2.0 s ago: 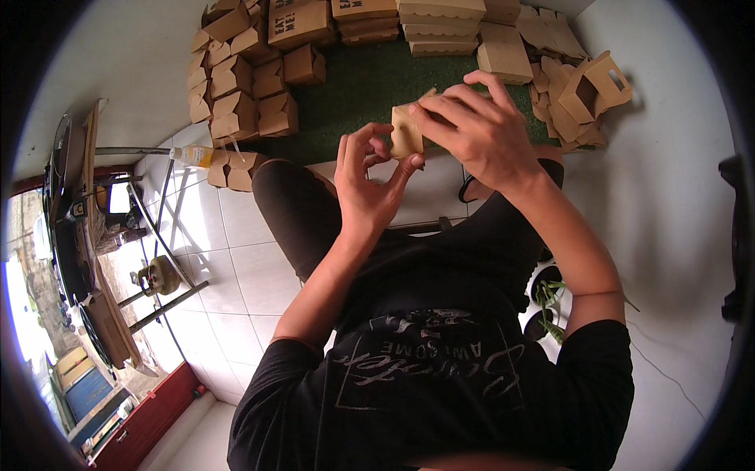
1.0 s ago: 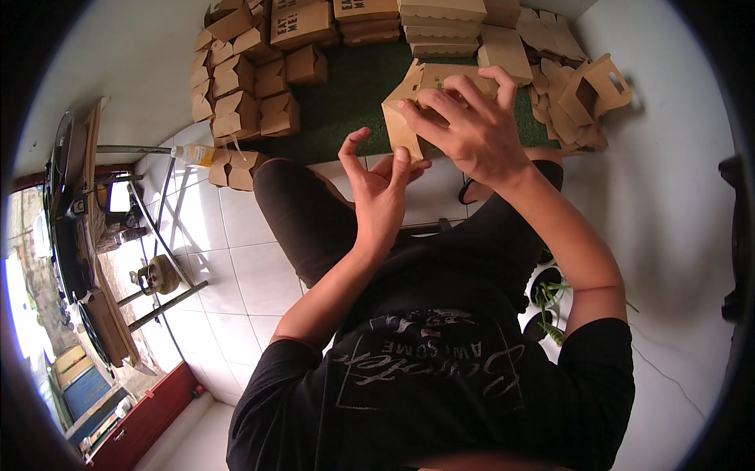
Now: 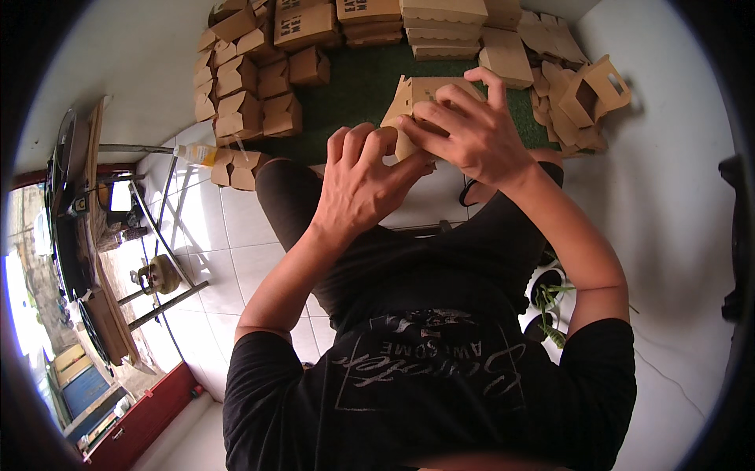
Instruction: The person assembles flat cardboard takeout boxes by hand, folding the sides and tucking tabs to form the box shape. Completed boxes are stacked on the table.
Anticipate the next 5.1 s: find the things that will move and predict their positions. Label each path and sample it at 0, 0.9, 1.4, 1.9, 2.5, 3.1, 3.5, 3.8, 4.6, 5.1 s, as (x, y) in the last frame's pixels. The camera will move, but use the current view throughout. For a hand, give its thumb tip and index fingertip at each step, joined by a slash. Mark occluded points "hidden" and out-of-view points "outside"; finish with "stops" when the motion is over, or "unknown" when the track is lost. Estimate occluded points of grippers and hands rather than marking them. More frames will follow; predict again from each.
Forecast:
brown cardboard takeout box with EAT ME! cutout: (422, 113) (415, 110) (402, 119) (401, 124) (404, 136) (407, 133) (401, 140) (398, 130) (407, 151) (410, 158)
left hand: (417, 171)/(421, 161) (418, 172)/(414, 158) (424, 156)/(413, 144) (405, 163)/(415, 128) (398, 176)/(405, 151) (407, 170)/(417, 157) (406, 148)/(407, 133) (414, 136)/(406, 127) (416, 132)/(409, 127) (413, 132)/(412, 130)
right hand: (423, 134)/(411, 124) (431, 151)/(413, 140) (428, 166)/(435, 148) (441, 154)/(438, 137) (438, 161)/(436, 150) (446, 163)/(440, 151) (431, 145)/(425, 116) (425, 127)/(426, 114) stops

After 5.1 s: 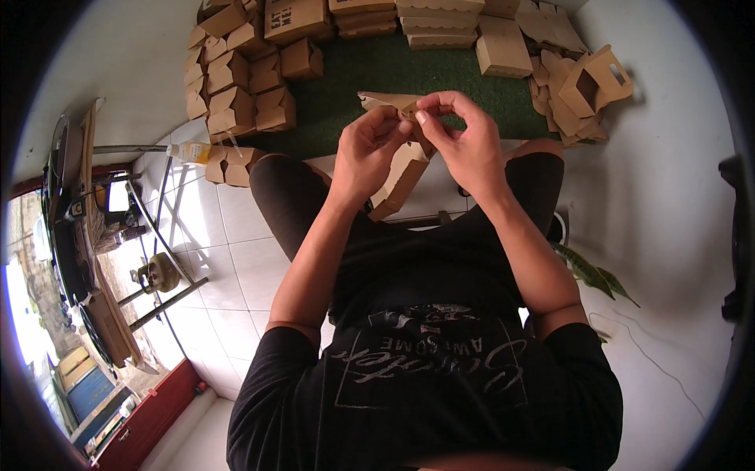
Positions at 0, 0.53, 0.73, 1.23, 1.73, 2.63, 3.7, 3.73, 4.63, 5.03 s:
brown cardboard takeout box with EAT ME! cutout: (406, 151) (404, 149) (405, 148) (410, 156) (414, 149) (415, 172) (361, 115) (365, 107) (384, 107) (402, 126)
left hand: (409, 124)/(408, 122) (414, 129)/(408, 123) (412, 131)/(407, 127) (415, 134)/(410, 129) (412, 128)/(408, 122) (412, 126)/(412, 122) (401, 136)/(401, 103) (400, 135)/(405, 102) (411, 146)/(425, 101) (371, 171)/(379, 146)
right hand: (419, 116)/(421, 107) (422, 122)/(424, 110) (421, 120)/(425, 106) (429, 126)/(434, 103) (427, 124)/(430, 105) (428, 126)/(425, 112) (420, 139)/(407, 113) (419, 140)/(406, 113) (433, 146)/(429, 138) (439, 147)/(442, 138)

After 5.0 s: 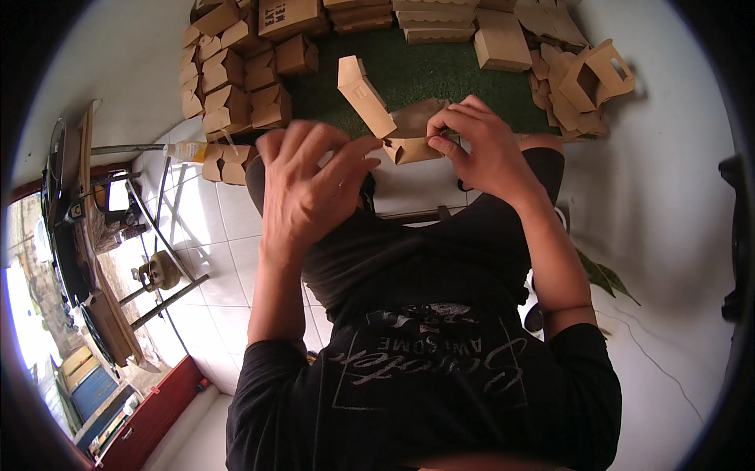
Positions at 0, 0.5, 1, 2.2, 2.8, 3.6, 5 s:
brown cardboard takeout box with EAT ME! cutout: (396, 122) (389, 132) (388, 131) (384, 104) (399, 102) (394, 86) (399, 114)
left hand: (365, 169)/(372, 143) (383, 172)/(390, 153) (389, 180)/(392, 162) (381, 191)/(393, 151) (362, 193)/(382, 155) (353, 151)/(371, 133) (413, 121)/(413, 121)
right hand: (435, 143)/(438, 134) (430, 157)/(428, 144) (433, 163)/(428, 148) (452, 124)/(446, 98) (494, 103)/(481, 68) (471, 104)/(472, 82) (430, 140)/(417, 128)

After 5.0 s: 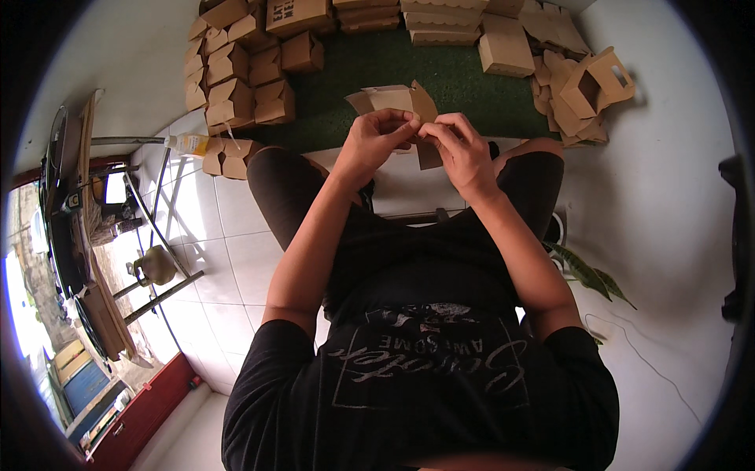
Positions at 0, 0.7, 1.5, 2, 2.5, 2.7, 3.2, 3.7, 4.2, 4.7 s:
brown cardboard takeout box with EAT ME! cutout: (403, 113) (394, 99) (379, 110) (376, 110) (376, 113) (376, 114) (374, 116) (372, 115) (370, 129) (376, 111)
left hand: (417, 120)/(416, 121) (412, 117)/(408, 114) (415, 124)/(414, 122) (414, 125)/(412, 122) (414, 128)/(411, 122) (414, 127)/(410, 121) (411, 123)/(409, 119) (412, 119)/(412, 118) (414, 119)/(411, 117) (430, 129)/(421, 115)
right hand: (433, 140)/(421, 127) (429, 123)/(426, 117) stops

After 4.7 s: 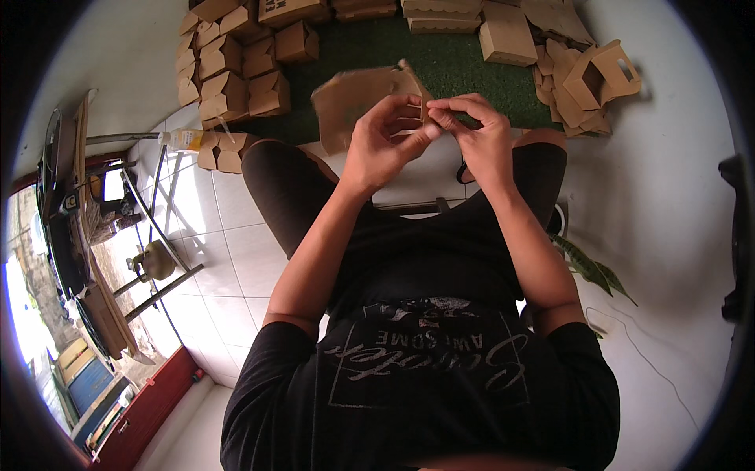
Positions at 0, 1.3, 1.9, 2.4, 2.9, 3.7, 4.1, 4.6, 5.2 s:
brown cardboard takeout box with EAT ME! cutout: (373, 101) (437, 75) (426, 77) (432, 77) (414, 80) (421, 82) (390, 107) (382, 122) (381, 112)
left hand: (429, 120)/(420, 105) (406, 130)/(407, 99) (406, 125)/(413, 93) (401, 124)/(405, 99) (384, 130)/(385, 108) (403, 132)/(403, 112) (408, 132)/(404, 116) stops
right hand: (432, 113)/(429, 103) (438, 122)/(425, 106) (436, 118)/(430, 109) (436, 121)/(423, 102) (454, 115)/(467, 89) (448, 101)/(455, 91) (439, 122)/(438, 113) (434, 125)/(429, 115) (431, 119)/(434, 104)

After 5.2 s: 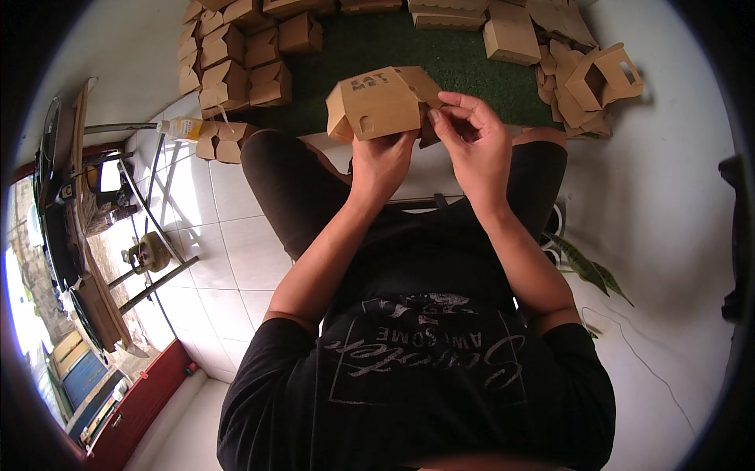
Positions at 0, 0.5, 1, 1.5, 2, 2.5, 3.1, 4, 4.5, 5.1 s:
brown cardboard takeout box with EAT ME! cutout: (385, 104) (385, 113) (387, 114) (385, 114) (391, 120) (387, 125) (389, 104) (426, 94) (434, 94) (435, 92)
left hand: (416, 121)/(412, 108) (410, 136)/(412, 124) (415, 135)/(414, 120) (417, 130)/(411, 116) (420, 121)/(413, 112) (428, 123)/(427, 115) (435, 132)/(415, 107) (444, 150)/(425, 118) (444, 156)/(429, 121) (419, 150)/(423, 133)
right hand: (434, 112)/(438, 97) (435, 117)/(438, 99) (434, 121)/(440, 97) (439, 115)/(440, 103) (442, 111)/(440, 104) (439, 113)/(429, 99) (468, 94)/(462, 82) (476, 99)/(434, 89) (479, 103)/(441, 88) (492, 87)/(446, 74)

